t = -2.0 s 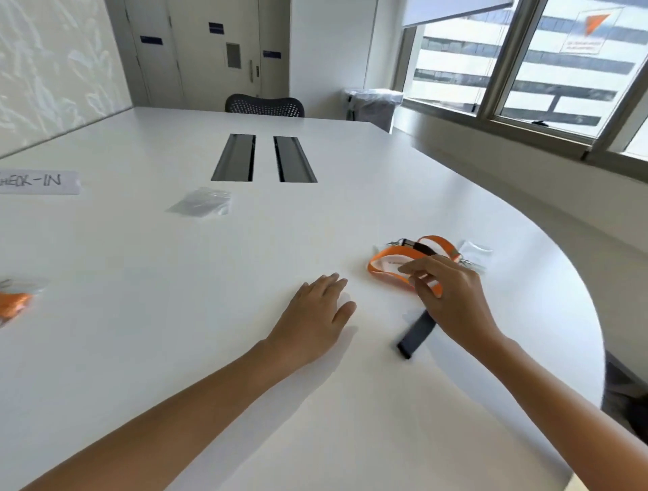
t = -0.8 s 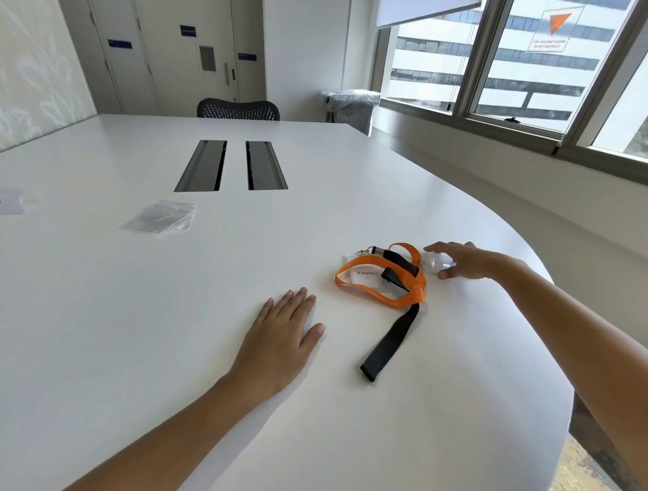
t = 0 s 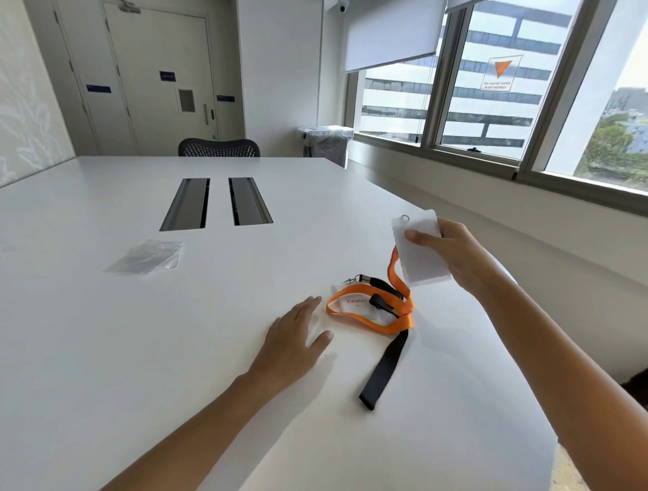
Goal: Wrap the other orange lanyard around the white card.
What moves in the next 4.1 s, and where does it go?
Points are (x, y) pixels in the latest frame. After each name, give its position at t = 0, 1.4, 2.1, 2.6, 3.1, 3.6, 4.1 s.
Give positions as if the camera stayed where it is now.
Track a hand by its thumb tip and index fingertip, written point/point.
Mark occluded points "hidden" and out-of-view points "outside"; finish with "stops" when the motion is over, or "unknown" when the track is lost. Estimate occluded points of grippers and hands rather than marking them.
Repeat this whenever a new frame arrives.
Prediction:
white card in clear holder: (421, 248) (285, 223) (228, 286) (226, 247) (262, 219) (329, 200) (329, 227)
orange lanyard: (383, 302) (256, 310) (199, 360) (149, 365) (227, 278) (269, 280) (251, 309)
left hand: (329, 327)/(319, 294) (211, 255)/(236, 250) (197, 312)/(209, 296) (228, 271)/(243, 284) (226, 266)/(225, 266) (257, 269)/(269, 294) (237, 275)/(250, 299)
right hand: (406, 234)/(406, 232) (273, 211)/(283, 192) (217, 257)/(207, 273) (220, 245)/(214, 220) (262, 219)/(260, 223) (331, 205)/(333, 199) (339, 234)/(336, 230)

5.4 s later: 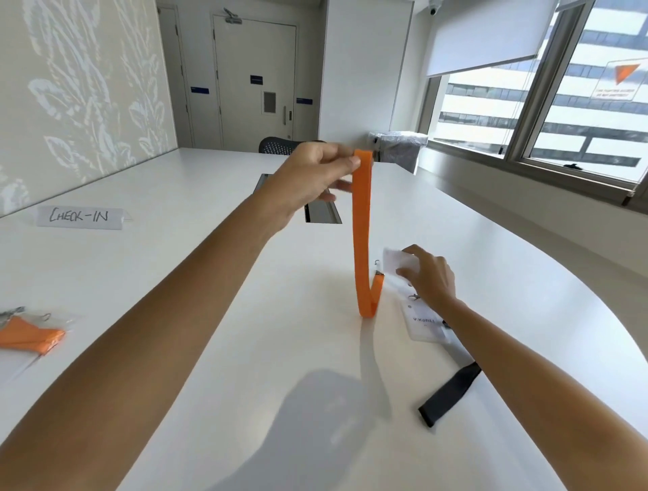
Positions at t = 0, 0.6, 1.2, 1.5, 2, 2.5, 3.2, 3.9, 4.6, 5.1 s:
white card in clear holder: (399, 262) (371, 251) (359, 247) (343, 245) (344, 269) (357, 245) (345, 260) (328, 301) (361, 241) (348, 243)
orange lanyard: (362, 243) (348, 323) (350, 330) (330, 332) (299, 327) (319, 339) (317, 339) (288, 299) (337, 272) (346, 244)
left hand: (354, 160)/(364, 164) (354, 264)/(343, 254) (343, 271)/(354, 280) (342, 263)/(355, 281) (329, 263)/(341, 282) (344, 291)/(356, 316) (343, 278)/(356, 306) (317, 229)/(324, 247) (304, 289)/(318, 310) (369, 274)/(377, 256)
right hand: (401, 269)/(404, 257) (371, 252)/(381, 245) (363, 256)/(365, 245) (354, 252)/(350, 247) (349, 278)/(349, 277) (369, 249)/(361, 250) (360, 268)/(362, 272) (336, 303)/(335, 299) (373, 253)/(365, 241) (361, 254)/(355, 248)

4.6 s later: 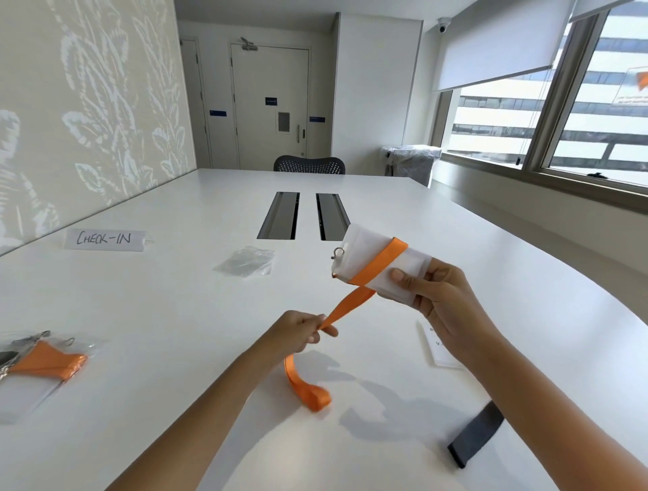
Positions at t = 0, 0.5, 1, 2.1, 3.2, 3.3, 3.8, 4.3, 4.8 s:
white card in clear holder: (381, 264) (367, 267) (391, 256) (381, 293) (356, 316) (356, 314) (366, 291) (398, 264) (397, 271)
orange lanyard: (356, 296) (365, 268) (384, 261) (350, 305) (352, 309) (351, 309) (368, 290) (392, 273) (389, 276)
left hand: (322, 313)/(336, 335) (390, 299)/(398, 280) (385, 286)/(400, 307) (356, 263)/(376, 282) (332, 249)/(349, 255) (336, 258)/(352, 263) (334, 313)/(340, 314) (384, 325)/(389, 337) (377, 303)/(392, 325)
right hand: (394, 278)/(385, 264) (382, 279)/(374, 272) (403, 265)/(397, 262) (387, 300)/(379, 300) (368, 318)/(367, 313) (370, 315)/(367, 309) (382, 296)/(373, 294) (409, 272)/(403, 269) (407, 276)/(407, 280)

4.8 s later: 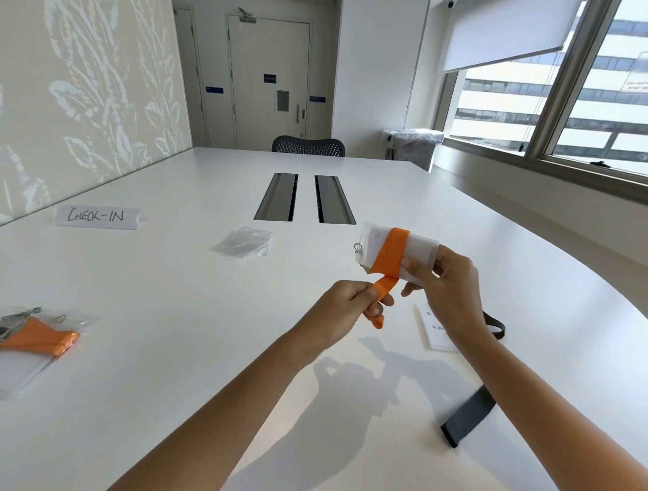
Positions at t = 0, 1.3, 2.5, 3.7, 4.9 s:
white card in clear holder: (397, 253) (378, 292) (375, 298) (366, 314) (334, 353)
orange lanyard: (389, 258) (370, 286) (367, 303) (371, 318) (332, 355)
left hand: (375, 286)/(390, 308) (370, 275)/(368, 270) (360, 274)/(366, 275) (356, 293)/(358, 299) (308, 303)/(304, 313)
right hand: (407, 258)/(407, 263) (386, 296)/(384, 293) (382, 291)/(390, 283) (377, 301)/(383, 289) (337, 340)/(338, 334)

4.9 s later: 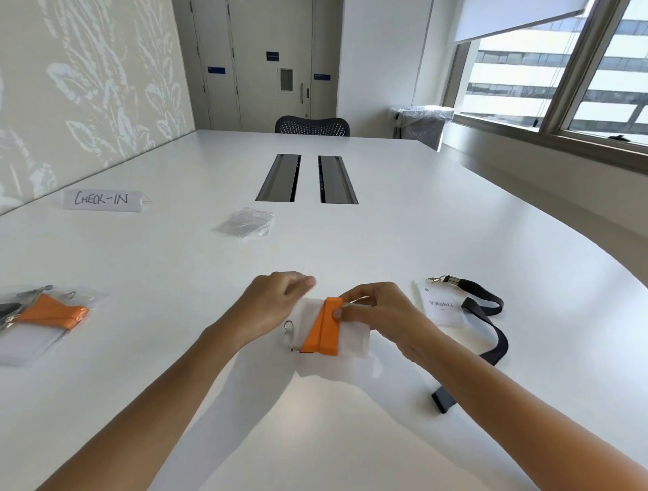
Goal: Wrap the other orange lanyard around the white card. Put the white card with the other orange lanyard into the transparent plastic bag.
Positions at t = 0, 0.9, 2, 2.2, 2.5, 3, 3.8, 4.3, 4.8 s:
white card in clear holder: (329, 327) (284, 348) stops
orange lanyard: (325, 328) (279, 350) stops
transparent plastic bag: (244, 224) (244, 224) (244, 224) (242, 223) (248, 213) (232, 202) (255, 251) (252, 274) (275, 269)
left hand: (304, 279)/(301, 289) (198, 320)/(192, 295) (210, 317)/(192, 285) (210, 316)/(191, 285) (207, 317)/(189, 285) (207, 308)/(185, 277) (262, 281)/(198, 239) (214, 247)/(273, 277) (240, 230)/(288, 272)
right hand: (332, 314)/(334, 309) (291, 324)/(294, 322) (236, 237)/(243, 229) (249, 228)/(249, 231) (249, 204)/(250, 208) (241, 201)/(243, 203) (278, 229)/(278, 235) (262, 292)/(249, 277) (272, 260)/(264, 257)

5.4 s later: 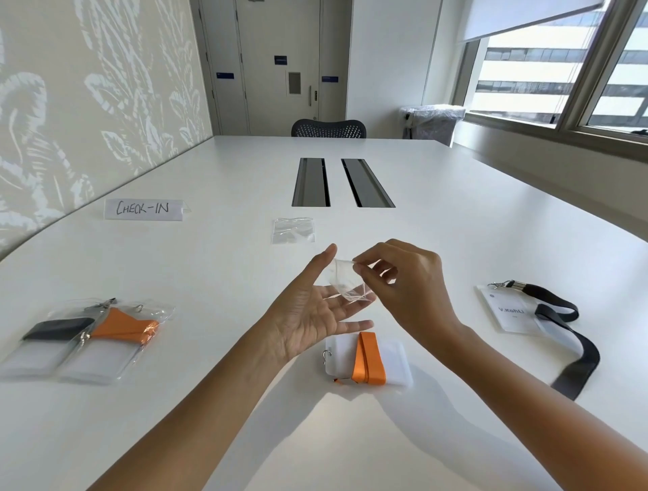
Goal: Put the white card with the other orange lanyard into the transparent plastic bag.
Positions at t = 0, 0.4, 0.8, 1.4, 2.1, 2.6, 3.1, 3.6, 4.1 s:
white card in clear holder: (368, 359) (368, 359) (361, 366) (374, 282) (365, 269) (363, 269) (371, 268) stops
orange lanyard: (368, 358) (368, 358) (362, 367) (370, 282) (360, 267) (355, 267) (363, 262) (353, 262) (358, 259)
transparent plastic bag: (347, 279) (317, 259) (316, 259) (297, 248) (328, 257) (336, 253) (346, 256) (336, 247) (346, 251)
left hand: (339, 250)/(358, 287) (310, 236)/(332, 267) (308, 238)/(326, 265) (286, 222)/(313, 257) (318, 233)/(340, 259) (334, 239)/(355, 265) (343, 237)/(375, 266) (345, 236)/(379, 284) (341, 232)/(356, 271)
right hand: (361, 265)/(361, 260) (369, 348)/(367, 315) (363, 372)/(362, 345) (371, 278)/(376, 261) (365, 269)/(364, 259) (360, 271)/(362, 261) (365, 263)/(374, 256) (359, 272)/(361, 263) (359, 267)/(367, 264)

